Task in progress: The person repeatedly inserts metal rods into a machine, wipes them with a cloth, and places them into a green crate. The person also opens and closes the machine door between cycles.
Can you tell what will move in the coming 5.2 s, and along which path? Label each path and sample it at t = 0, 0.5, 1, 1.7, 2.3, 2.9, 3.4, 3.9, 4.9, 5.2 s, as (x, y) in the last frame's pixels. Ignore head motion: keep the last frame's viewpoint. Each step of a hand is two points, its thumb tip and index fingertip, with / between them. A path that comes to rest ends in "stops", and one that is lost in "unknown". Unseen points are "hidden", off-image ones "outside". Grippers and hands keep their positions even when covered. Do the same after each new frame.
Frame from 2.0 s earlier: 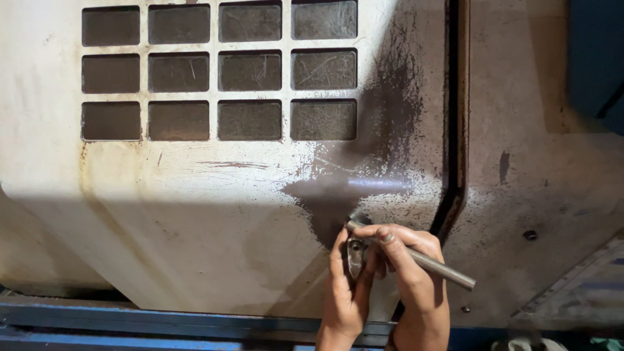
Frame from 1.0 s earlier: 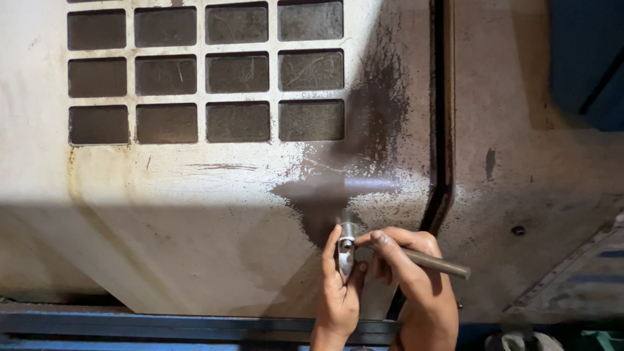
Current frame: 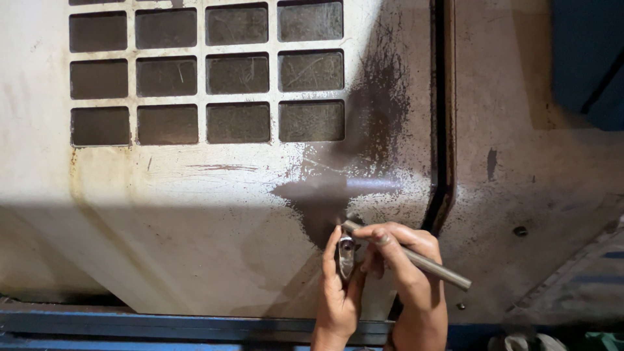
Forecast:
steel rod: (408, 254) (399, 254) (397, 251) (410, 250) (401, 253) (418, 253) (392, 249) (408, 247) (390, 247) (388, 252)
left hand: (364, 268)/(340, 231) (363, 264)/(345, 230) (361, 264)/(340, 230) (360, 266)/(336, 229) (354, 267)/(333, 229) (357, 265)/(333, 229) (356, 264)/(335, 229) (347, 271)/(330, 229) (352, 262)/(329, 228) (351, 263)/(326, 228)
right hand: (378, 236)/(360, 233) (370, 235)/(352, 238) (365, 236)/(350, 232) (377, 258)/(375, 234) (372, 238)/(356, 242) (386, 234)/(372, 235) (360, 231)/(350, 231) (379, 233)/(369, 229) (351, 249)/(344, 231) (351, 249)/(347, 249)

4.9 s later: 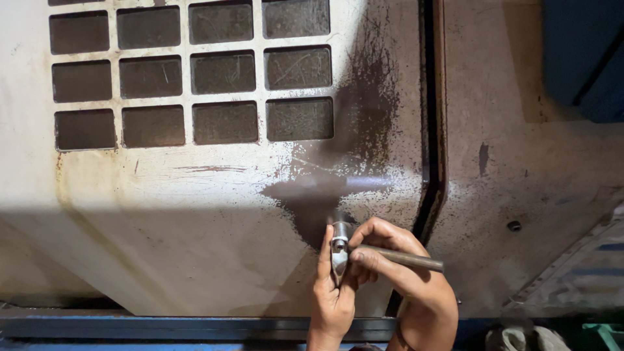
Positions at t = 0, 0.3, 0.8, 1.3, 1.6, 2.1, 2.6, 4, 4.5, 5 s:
sliding machine door with grid window: (211, 164) (210, 164) (210, 163) (211, 162) (212, 162) (212, 162) (211, 162) (214, 160) (213, 161) (242, 157)
steel rod: (395, 256) (392, 259) (391, 262) (390, 261) (395, 259) (408, 261) (397, 258) (386, 252) (387, 252) (404, 247)
left hand: (355, 267)/(329, 232) (353, 268)/(326, 232) (355, 269)/(328, 235) (356, 268)/(333, 235) (352, 268)/(330, 234) (351, 269)/(330, 233) (353, 263)/(330, 232) (355, 268)/(334, 233) (354, 268)/(343, 237) (370, 258)/(354, 223)
right hand: (354, 260)/(345, 241) (353, 258)/(349, 256) (358, 264)/(354, 257) (357, 262)/(353, 255) (366, 255)/(359, 241) (378, 264)/(369, 244) (368, 253)/(361, 242) (359, 249)/(352, 233) (359, 247)/(352, 232) (384, 220)/(380, 220)

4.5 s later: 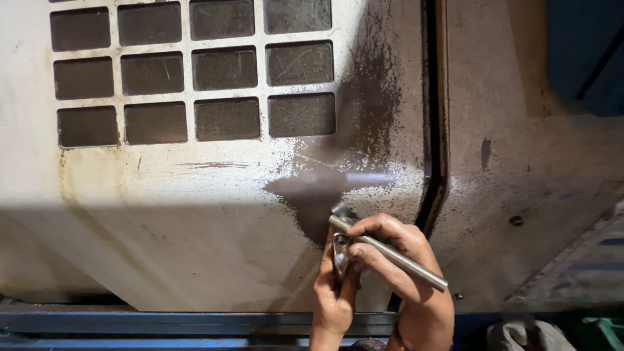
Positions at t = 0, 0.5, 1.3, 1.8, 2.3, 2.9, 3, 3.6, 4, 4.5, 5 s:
sliding machine door with grid window: (212, 160) (241, 155) (226, 145) (147, 155) (120, 163) (111, 174) (112, 175) (117, 172) (118, 174) (125, 170) (133, 163)
steel rod: (388, 252) (392, 252) (383, 232) (494, 238) (420, 213) (365, 149) (373, 152) (368, 146) (368, 149) (373, 132) (362, 130)
steel rod: hidden hidden hidden hidden (334, 130) (334, 130) (341, 133) (366, 129) (367, 131) (350, 167) (349, 142)
left hand: (356, 267)/(344, 236) (371, 257)/(355, 222) (322, 236)/(343, 223) (267, 241)/(256, 245) (237, 247)/(231, 251) (235, 260)/(226, 267) (237, 260)/(229, 270) (241, 260)/(234, 267) (243, 263)/(235, 271) (249, 261)/(241, 269) (253, 252)/(246, 261)
right hand: (360, 247)/(353, 232) (386, 219)/(381, 219) (396, 201)/(369, 203) (437, 195)/(398, 204) (390, 176)/(368, 174) (338, 117)/(328, 117) (344, 114)/(333, 116) (390, 108)/(356, 119) (386, 107)/(359, 121) (361, 112)/(341, 135) (328, 133)/(361, 115)

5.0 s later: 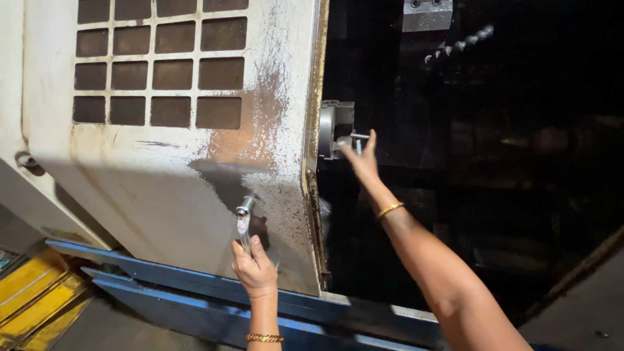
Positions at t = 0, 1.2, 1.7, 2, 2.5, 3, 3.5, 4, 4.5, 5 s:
sliding machine door with grid window: (168, 146) (164, 144) (162, 142) (163, 143) (165, 142) (166, 134) (211, 133) (214, 128) (235, 122) (252, 123)
steel rod: (358, 147) (350, 149) (350, 150) (347, 149) (349, 149) (375, 182) outside outside (539, 133) (489, 188)
left hand: (256, 235)/(250, 243) (251, 230)/(245, 238) (249, 229)/(245, 238) (248, 229)/(243, 238) (251, 226)/(245, 236) (258, 212)/(247, 217) (261, 199)/(255, 199) (285, 196)/(281, 209) (329, 198)/(326, 212) (351, 207)/(350, 217)
right hand: (343, 137)/(380, 122) (325, 149)/(369, 114) (325, 148)/(368, 114) (324, 149)/(365, 115) (325, 150)/(369, 113) (361, 188)/(364, 177) (601, 117)/(613, 83) outside (518, 150)/(537, 120) (453, 173)/(468, 158)

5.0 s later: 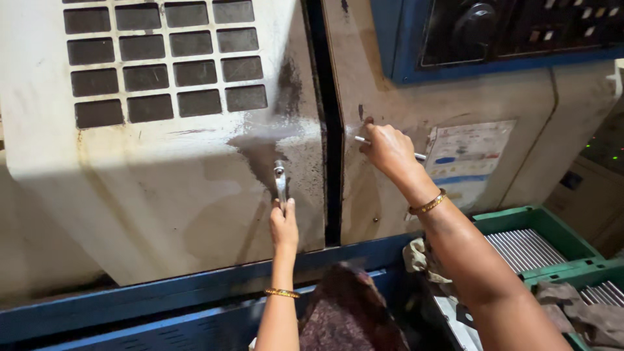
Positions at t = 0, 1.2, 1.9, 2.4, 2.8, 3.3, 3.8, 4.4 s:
sliding machine door with grid window: (180, 137) (204, 156) (230, 194) stops
steel rod: (390, 148) (483, 179) (425, 307) outside (439, 324) (383, 314) (378, 317) (375, 317)
dark ring gauge: (465, 315) (465, 315) (477, 341) outside (432, 332) (366, 323) stops
left hand: (290, 198)/(291, 208) (297, 231)/(295, 230) (399, 315)/(404, 311) (431, 327)/(437, 325) (403, 315)/(402, 305) (355, 297)/(367, 309) (361, 297)/(368, 311) (362, 296)/(369, 309)
right hand: (363, 148)/(370, 135) (442, 215)/(429, 202) (430, 323)/(424, 308) outside (432, 337)/(439, 331) (388, 325)/(386, 313) (382, 322)/(382, 315) (380, 321)/(379, 318)

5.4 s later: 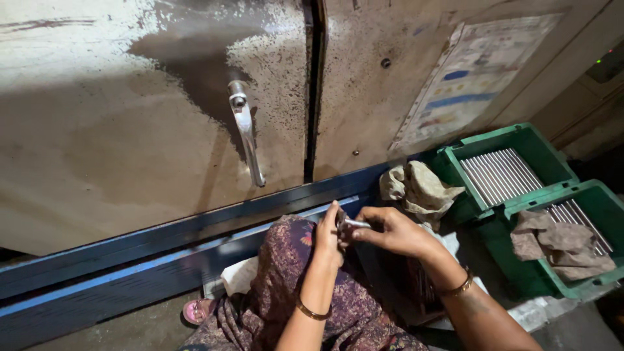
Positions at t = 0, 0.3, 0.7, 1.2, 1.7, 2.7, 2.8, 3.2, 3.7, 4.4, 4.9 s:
steel rod: (359, 224) (354, 230) (353, 230) (353, 225) (401, 200) (468, 177) (477, 170) (472, 195) hidden hidden hidden
dark ring gauge: (342, 224) (343, 228) (346, 229) (346, 226) (394, 227) (442, 264) (442, 264) (442, 264) (442, 264) hidden hidden
crumpled beige cloth: (417, 190) (417, 190) (417, 190) (417, 190) (417, 190) (417, 190) (417, 190) (417, 190) (409, 186) (401, 190) (403, 187)
left hand: (334, 202)/(340, 217) (336, 203)/(340, 220) (339, 204)/(344, 218) (336, 201)/(343, 215) (392, 209)/(399, 216) (411, 238)/(418, 237) (411, 238)/(419, 238) (413, 238)/(421, 239) (399, 229)/(406, 228) (393, 228)/(400, 226) (393, 225)/(400, 224)
right hand: (356, 234)/(356, 231) (357, 235)/(362, 242) (356, 234)/(364, 242) (357, 229)/(363, 236) (398, 217)/(405, 206) (465, 187)/(464, 190) (472, 175)/(473, 173) (469, 196)/(471, 196) (413, 199)/(416, 170) (397, 186)/(403, 194) (399, 187)/(398, 187)

